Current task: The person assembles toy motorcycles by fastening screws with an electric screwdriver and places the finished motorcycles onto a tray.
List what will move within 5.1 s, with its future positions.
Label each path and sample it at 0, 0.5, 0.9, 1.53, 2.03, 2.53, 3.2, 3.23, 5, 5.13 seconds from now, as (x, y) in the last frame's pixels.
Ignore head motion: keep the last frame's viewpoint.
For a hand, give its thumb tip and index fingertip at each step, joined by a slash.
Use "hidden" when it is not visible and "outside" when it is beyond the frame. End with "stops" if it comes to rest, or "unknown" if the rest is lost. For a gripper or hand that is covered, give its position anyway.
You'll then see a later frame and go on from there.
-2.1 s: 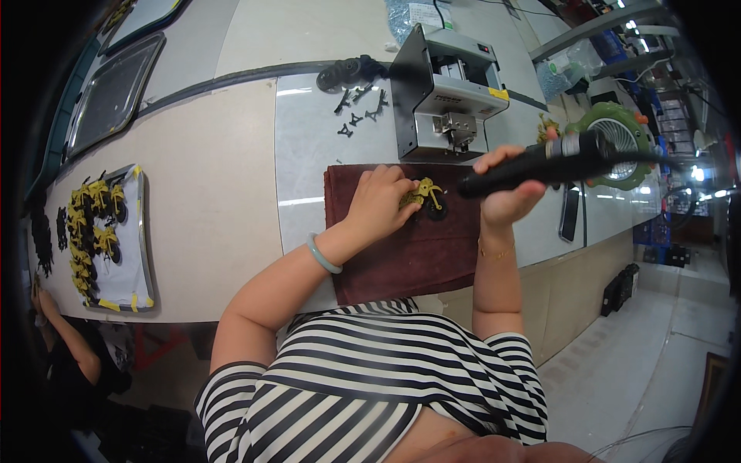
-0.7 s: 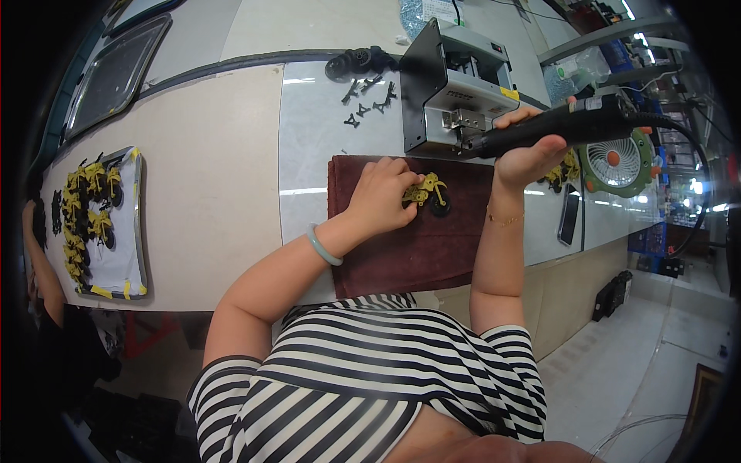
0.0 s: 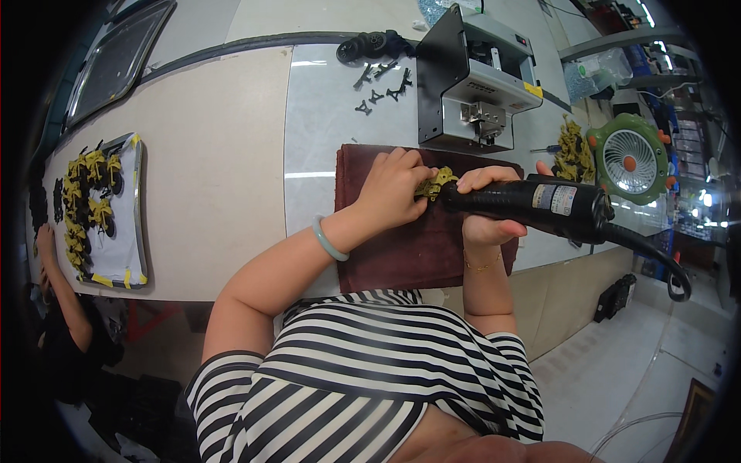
black electric screwdriver: (528, 204) (520, 203) (591, 145) (517, 203) (501, 200) (599, 182) (522, 155) (518, 155) (520, 192) (517, 191)
yellow toy motorcycle: (437, 184) (436, 184) (444, 186) (427, 188) (438, 189) (449, 189) (432, 186) (431, 186) (201, 327) (204, 334)
left hand: (420, 197)/(432, 173) (421, 196)/(436, 173) (426, 197)/(437, 174) (422, 197)/(429, 181) (423, 194)/(426, 183) (427, 199)/(438, 182) (434, 221)/(439, 201) (434, 221)/(439, 202) (179, 340)/(168, 305) (117, 271)/(112, 252)
right hand: (524, 237)/(534, 155) (510, 240)/(517, 156) (607, 175)/(624, 116) (510, 243)/(525, 146) (481, 246)/(482, 156) (608, 226)/(633, 158) (535, 197)/(530, 104) (527, 196)/(523, 103) (538, 188)/(521, 172) (535, 186)/(518, 170)

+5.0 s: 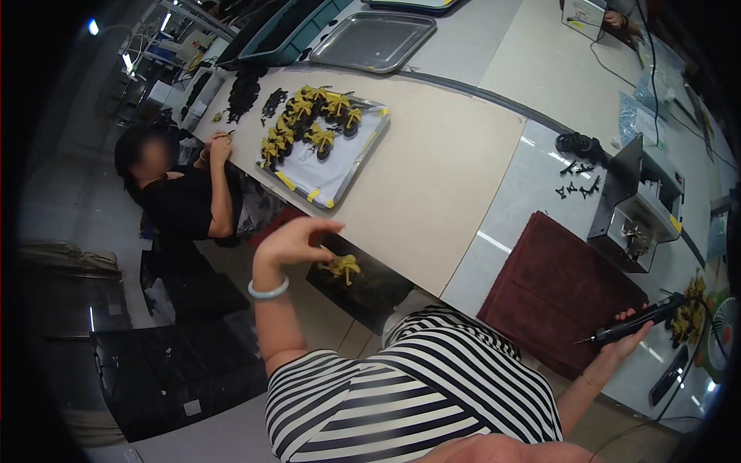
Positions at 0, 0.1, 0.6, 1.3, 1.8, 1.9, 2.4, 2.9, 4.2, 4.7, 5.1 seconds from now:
black electric screwdriver: (637, 321) (635, 318) (636, 322) (648, 321) (691, 241) (688, 235) (661, 290) (651, 282) (647, 335) (642, 331) (690, 289)
yellow toy motorcycle: (320, 140) (320, 140) (326, 141) (588, 282) stops
left hand: (328, 256)/(341, 228) (309, 180)/(314, 166) (321, 148)/(323, 132) (571, 291)/(579, 269) (563, 285)/(579, 274) stops
right hand: (651, 322)/(645, 303) (650, 319)/(644, 300) (652, 324)/(646, 304) (663, 327)/(660, 302) (692, 257)/(699, 223) (687, 255)/(688, 214) (652, 307)/(676, 264) (638, 295)/(654, 256) (638, 352)/(667, 310) (633, 349)/(659, 305) (687, 310)/(715, 271)

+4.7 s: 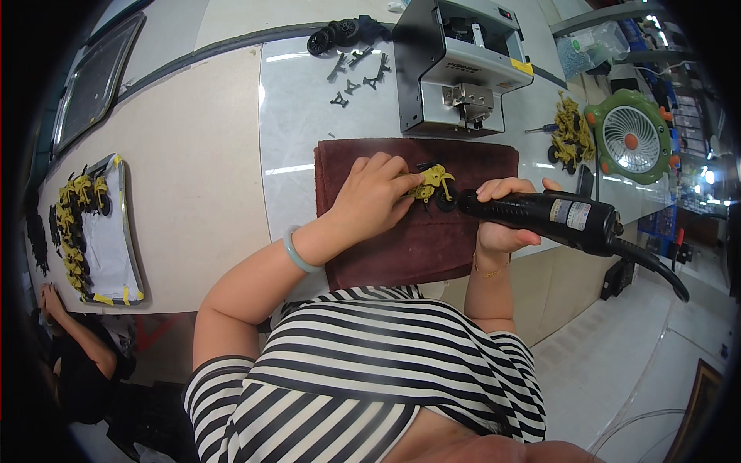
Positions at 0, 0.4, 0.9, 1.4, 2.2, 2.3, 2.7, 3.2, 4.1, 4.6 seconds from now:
black electric screwdriver: (538, 215) (589, 151) (532, 195) (517, 206) (569, 143) (544, 190) (491, 222) (486, 223) (495, 153) (473, 147)
yellow toy motorcycle: (430, 185) (430, 185) (429, 184) (429, 185) (430, 187) (425, 185) (429, 181) (426, 180) (415, 185) (412, 186)
right hand: (538, 248)/(544, 171) (603, 188)/(615, 114) (544, 236)/(541, 135) (510, 245)/(508, 159) (590, 186)/(580, 98) (564, 242)/(556, 127) (472, 271)/(489, 160) (472, 278)/(496, 167) (486, 198)/(494, 93) (466, 191)/(453, 104)

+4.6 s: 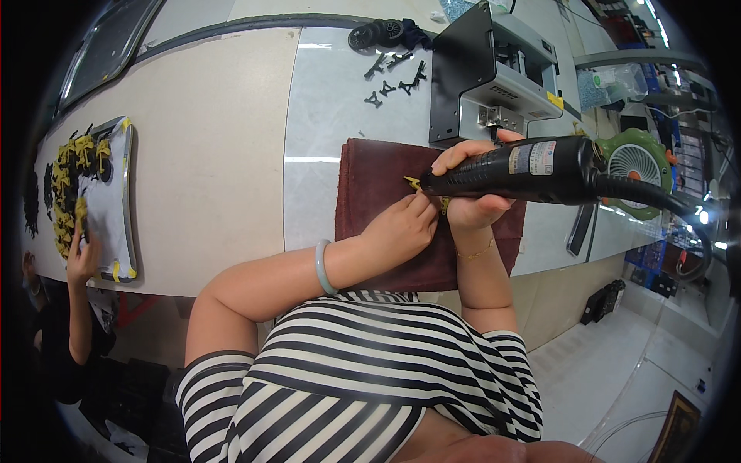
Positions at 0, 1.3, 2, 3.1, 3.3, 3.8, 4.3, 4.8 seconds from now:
black electric screwdriver: (512, 172) (507, 199) (514, 195) (538, 202) (608, 186) (603, 139) (601, 149) (600, 125)
yellow toy motorcycle: (431, 196) (348, 217) hidden hidden hidden hidden hidden hidden
yellow toy motorcycle: (81, 213) (81, 213) (90, 201) (446, 206) stops
left hand: (423, 230)/(425, 214) (349, 264)/(361, 159) (84, 207)/(86, 191) (420, 211)/(428, 188) (422, 212)/(429, 191) (422, 214)/(435, 196) (417, 210)/(433, 192) (412, 205)/(431, 189)
right hand: (505, 214)/(494, 126) (528, 192)/(511, 175) (529, 189)/(512, 178) (555, 199)/(537, 184) (622, 207)/(613, 165) (593, 163)/(593, 104) (586, 159)/(604, 126) (588, 141)/(604, 111)

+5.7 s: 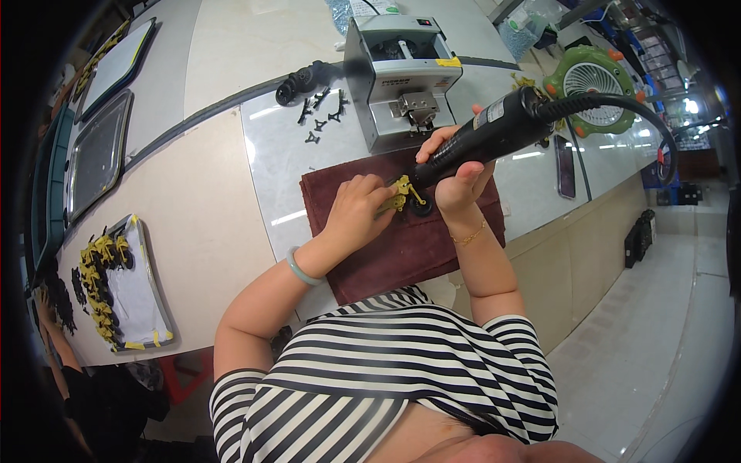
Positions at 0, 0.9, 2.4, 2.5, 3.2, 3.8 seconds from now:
black electric screwdriver: (482, 137) (511, 117) (511, 190) (511, 190) (495, 189) (483, 163)
right hand: (481, 176)/(473, 103) (505, 144)/(508, 72) (513, 216)/(510, 143) (513, 220)/(511, 147) (494, 218)/(488, 151) (514, 185)/(464, 116)

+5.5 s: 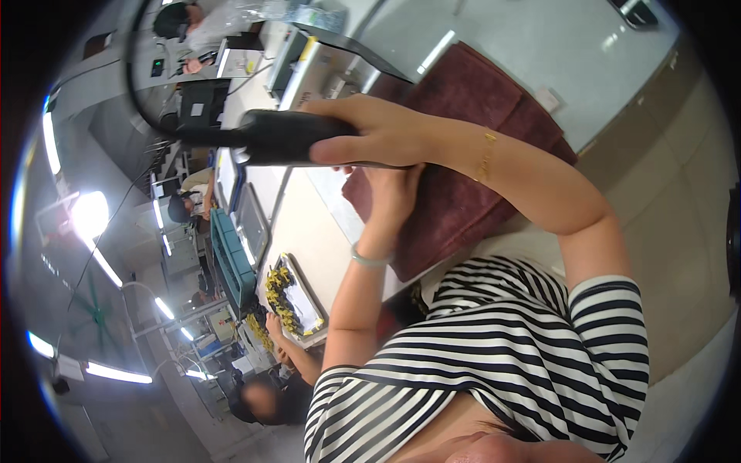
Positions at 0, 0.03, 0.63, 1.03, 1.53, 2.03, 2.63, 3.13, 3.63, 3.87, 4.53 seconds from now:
black electric screwdriver: (318, 141) (322, 136) (306, 144) (299, 144) (292, 152) (291, 155) (293, 155) (359, 17) (264, 85) (279, 81) (333, 177)
yellow toy motorcycle: hidden hidden hidden hidden hidden hidden hidden (427, 156) (418, 164) stops
left hand: (422, 162)/(419, 147) (423, 162)/(421, 146) (429, 162)/(425, 144) (424, 163)/(421, 152) (422, 169)/(420, 160) (422, 167)/(419, 160) (420, 165)/(421, 159) (431, 167)/(428, 147) (423, 195)/(402, 163) stops
right hand: (309, 164)/(304, 147) (314, 160)/(310, 148) (284, 160)/(305, 157) (290, 175)/(317, 154) (283, 184)/(306, 156) (286, 191)/(316, 164) (297, 202)/(319, 159) (355, 3)/outside (253, 106)/(261, 62) (247, 103)/(263, 43) (330, 226)/(317, 124)

